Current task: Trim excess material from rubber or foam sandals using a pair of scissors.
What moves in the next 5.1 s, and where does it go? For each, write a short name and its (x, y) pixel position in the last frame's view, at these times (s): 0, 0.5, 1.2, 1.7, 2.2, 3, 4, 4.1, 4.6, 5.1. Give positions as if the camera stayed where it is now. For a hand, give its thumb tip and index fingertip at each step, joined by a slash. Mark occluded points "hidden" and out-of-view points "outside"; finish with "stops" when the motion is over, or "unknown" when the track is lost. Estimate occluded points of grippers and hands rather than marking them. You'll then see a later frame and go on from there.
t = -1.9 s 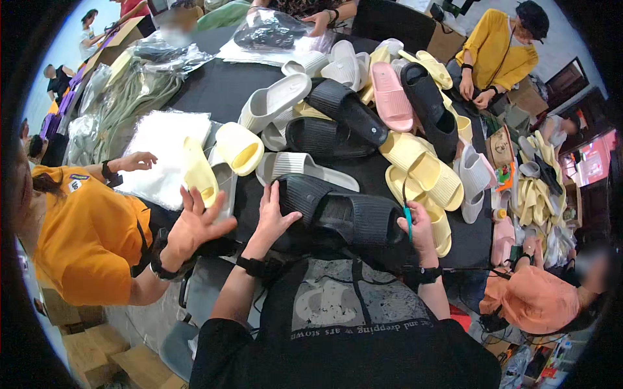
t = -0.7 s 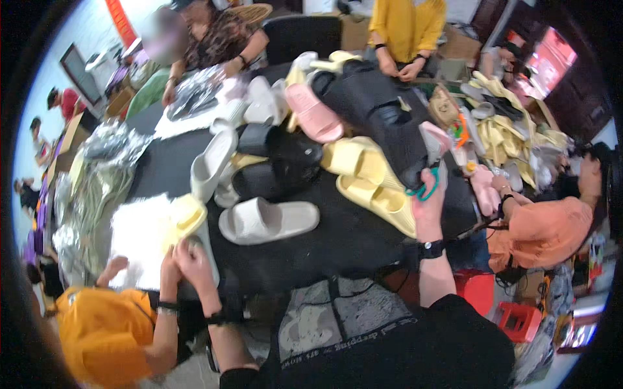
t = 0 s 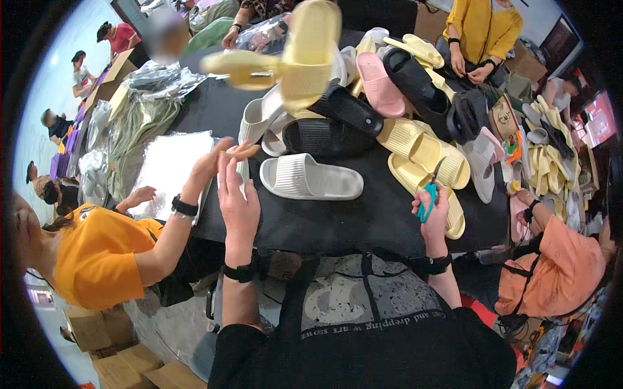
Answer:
teal-handled scissors: (428, 195) (421, 198) (416, 201) (387, 204) (381, 209) (384, 212) (377, 222) (377, 222) (378, 215) (389, 201)
light grey ribbed sandal: (232, 195) (232, 195) (232, 195) (232, 195) (232, 195) (232, 195) (233, 182) (233, 182) (254, 186) (326, 212)
light grey ribbed sandal: (261, 115) (261, 115) (261, 115) (261, 115) (261, 115) (261, 115) (261, 115) (261, 115) (266, 113) (289, 147)
left hand: (243, 181)/(230, 158) (287, 185)/(278, 157) (297, 194)/(288, 173) (282, 241)/(274, 226) (281, 254)/(268, 234) (282, 253)/(268, 232) (252, 182)/(242, 168) (252, 175)/(238, 161) (264, 136)/(266, 132) (312, 177)/(316, 164)
right hand: (423, 190)/(429, 181) (414, 197)/(419, 187) (408, 200)/(414, 189) (378, 208)/(382, 193) (373, 216)/(375, 198) (376, 220)/(378, 202) (372, 228)/(374, 210) (372, 227)/(374, 210) (372, 222)/(377, 205) (381, 208)/(386, 191)

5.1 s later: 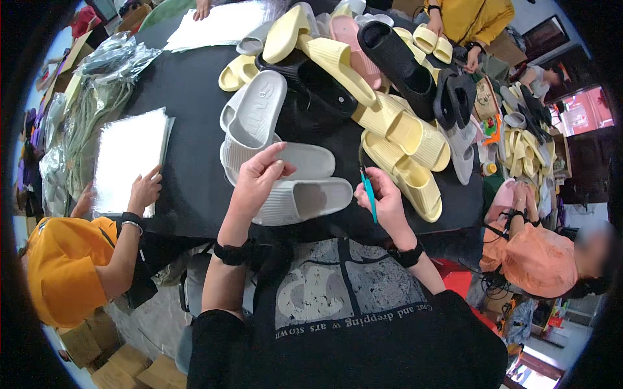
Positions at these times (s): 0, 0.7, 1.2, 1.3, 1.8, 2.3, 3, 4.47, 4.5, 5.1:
teal-handled scissors: (366, 185) (327, 192) (325, 192) (326, 192) (333, 195) (321, 198) (330, 196) (345, 205) stops
left hand: (280, 162)/(284, 145) (241, 191)/(238, 183) (253, 196)/(251, 188) (254, 196)/(252, 187) (252, 197)/(252, 188) (249, 200)/(249, 191) (184, 224)/(182, 215) outside outside outside
right hand: (357, 193)/(362, 173) (329, 195)/(324, 178) (328, 195)/(323, 182) (329, 195)/(323, 182) (334, 199)/(328, 183) (325, 201)/(318, 187) (332, 202)/(327, 187) (344, 212)/(341, 196) stops

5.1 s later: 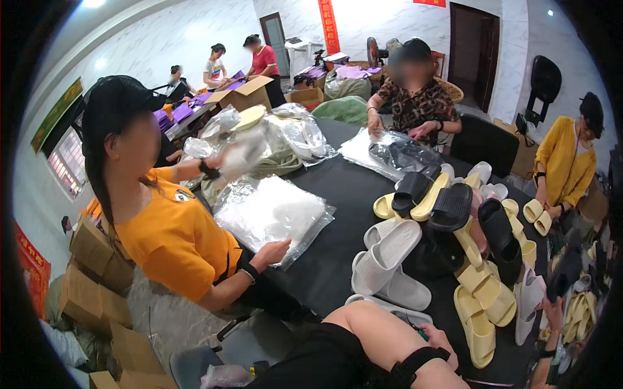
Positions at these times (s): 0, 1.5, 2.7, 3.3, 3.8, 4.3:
teal-handled scissors: (422, 333) (394, 293) (378, 284) (395, 297) (395, 287) (371, 282)
light grey ribbed sandal: (386, 258) (385, 257) (388, 280) (390, 287) stops
pair of light grey sandals: hidden (291, 202) (291, 202) (372, 224) (363, 228) (353, 238)
right hand: (415, 340)/(420, 326) (391, 299)/(397, 286) (379, 290)/(380, 275) (389, 302)/(396, 286) (388, 292)/(394, 277) (369, 286)/(365, 281)

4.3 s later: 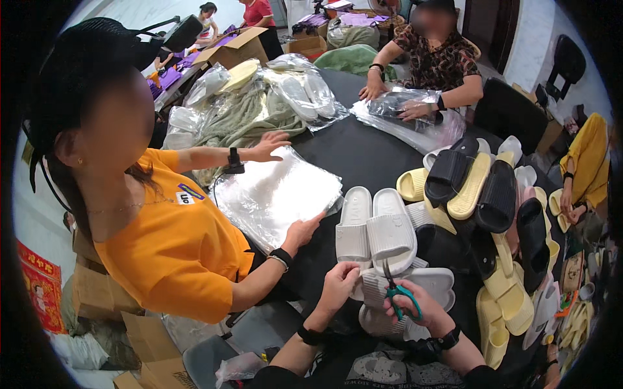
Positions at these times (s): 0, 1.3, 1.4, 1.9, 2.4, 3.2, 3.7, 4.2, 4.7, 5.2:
teal-handled scissors: (395, 291) (380, 290) (379, 288) (381, 282) (383, 292) (412, 293) (416, 306) (400, 306) (401, 311) (396, 313)
pair of light grey sandals: (375, 231) (377, 231) (377, 231) (375, 230) (375, 232) (381, 250) (377, 255) (372, 254) stops
left hand: (358, 270)/(361, 268) (354, 265)/(357, 266) (354, 267)/(357, 267) (354, 270)/(357, 271) (356, 267)/(359, 269) (388, 281)/(392, 276) (383, 297)/(384, 290) (375, 297)/(374, 292) (376, 301)/(375, 295) (356, 289)/(360, 289)
right hand: (394, 298)/(388, 288) (375, 297)/(371, 290) (374, 295)/(370, 288) (376, 288)/(374, 283) (378, 298)/(374, 289) (410, 301)/(404, 287) (413, 315)/(409, 297) (396, 317)/(394, 300) (396, 321)/(394, 303) (390, 323)/(386, 306)

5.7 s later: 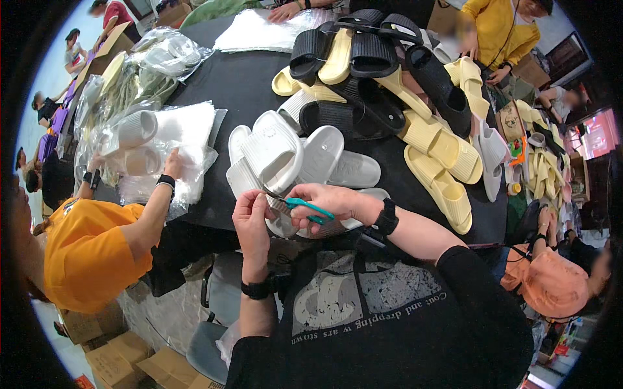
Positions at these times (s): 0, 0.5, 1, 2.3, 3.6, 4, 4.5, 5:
teal-handled scissors: (295, 203) (321, 187) (384, 176) (380, 183) (381, 177) (378, 169) (385, 162) (351, 191)
light grey ribbed sandal: (313, 167) (313, 167) (313, 167) (313, 167) (349, 194) (354, 195) (374, 179) (379, 173)
pair of light grey sandals: (264, 159) (271, 165) (308, 155) (317, 173) (283, 154) (253, 175) (275, 186) (265, 180)
left hand: (259, 194)/(263, 193) (293, 181)/(294, 174) (358, 162)/(361, 158) (226, 265)/(227, 266) (254, 168)/(254, 156) (226, 192)/(225, 178) (259, 201)/(253, 176) (274, 212)/(257, 181)
right hand: (292, 214)/(288, 207) (322, 197)/(310, 187) (386, 189)/(372, 172) (374, 191)/(375, 172) (372, 181)/(382, 167) (371, 173)/(369, 160) (377, 166)/(389, 152) (348, 196)/(346, 171)

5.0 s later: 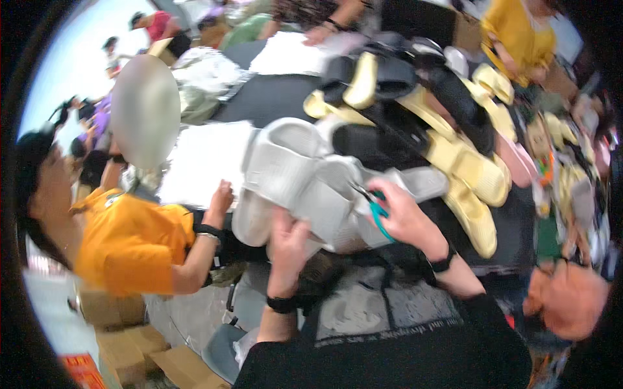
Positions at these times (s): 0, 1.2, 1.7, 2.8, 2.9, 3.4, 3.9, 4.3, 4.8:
teal-handled scissors: (376, 205) (387, 184) (433, 178) (491, 191) (480, 186) (439, 188) (506, 194) (466, 203) (428, 194)
pair of light grey sandals: (297, 190) (295, 190) (323, 170) (400, 191) (397, 188) (380, 190) (510, 120) (442, 172) (442, 172)
left hand: (304, 220)/(291, 191) (323, 215)/(323, 206) (336, 211)/(326, 183) (332, 208)/(315, 182) (335, 203)/(320, 188) (327, 201)/(315, 182) (288, 180)/(287, 149) (425, 271)/(413, 40) (243, 258)/(250, 144)
right hand: (372, 210)/(372, 187) (375, 187)/(384, 169) (421, 173)/(427, 157) (481, 193)/(485, 179) (471, 189)/(476, 173) (427, 191)/(430, 179) (509, 182)/(506, 176) (464, 196)/(468, 190) (421, 197)/(430, 181)

